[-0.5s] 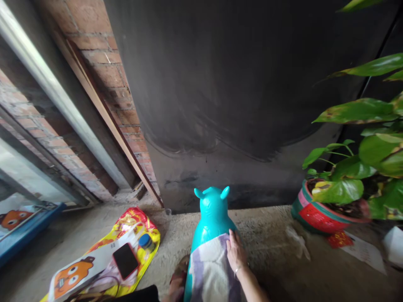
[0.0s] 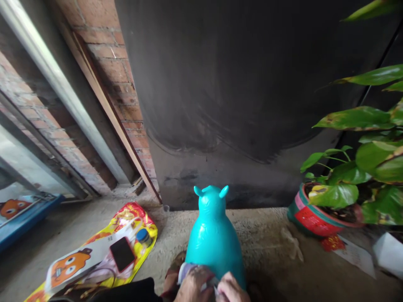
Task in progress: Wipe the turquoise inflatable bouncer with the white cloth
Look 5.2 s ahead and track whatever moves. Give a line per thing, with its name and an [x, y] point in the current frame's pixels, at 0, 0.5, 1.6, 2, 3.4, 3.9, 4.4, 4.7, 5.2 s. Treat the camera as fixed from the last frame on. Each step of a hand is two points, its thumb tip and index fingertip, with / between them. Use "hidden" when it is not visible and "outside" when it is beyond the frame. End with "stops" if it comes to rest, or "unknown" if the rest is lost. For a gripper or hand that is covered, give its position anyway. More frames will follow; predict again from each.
white cloth with purple stripes: [196, 276] [211, 288] [212, 261] [210, 257] [217, 252] [211, 251] [213, 270] [210, 263] [213, 273]
left hand: [208, 289]/[213, 274] [191, 293]/[201, 280] outside/[193, 289] outside/[197, 264] unknown

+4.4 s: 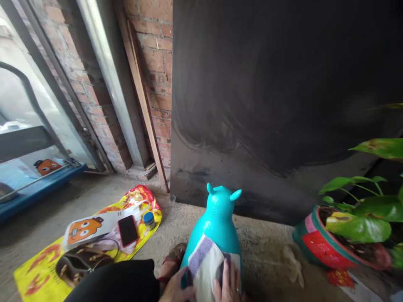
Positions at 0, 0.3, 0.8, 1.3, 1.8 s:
white cloth with purple stripes: [211, 268] [210, 260] [211, 271] [209, 273] [211, 265]
left hand: [193, 290]/[190, 269] [191, 273]/[190, 271] [193, 272]/[193, 263] [186, 263]/[187, 256] [203, 262]/[200, 246]
right hand: [217, 278]/[223, 264] [215, 244]/[222, 233] [216, 284]/[225, 271] [216, 287]/[223, 274] unknown

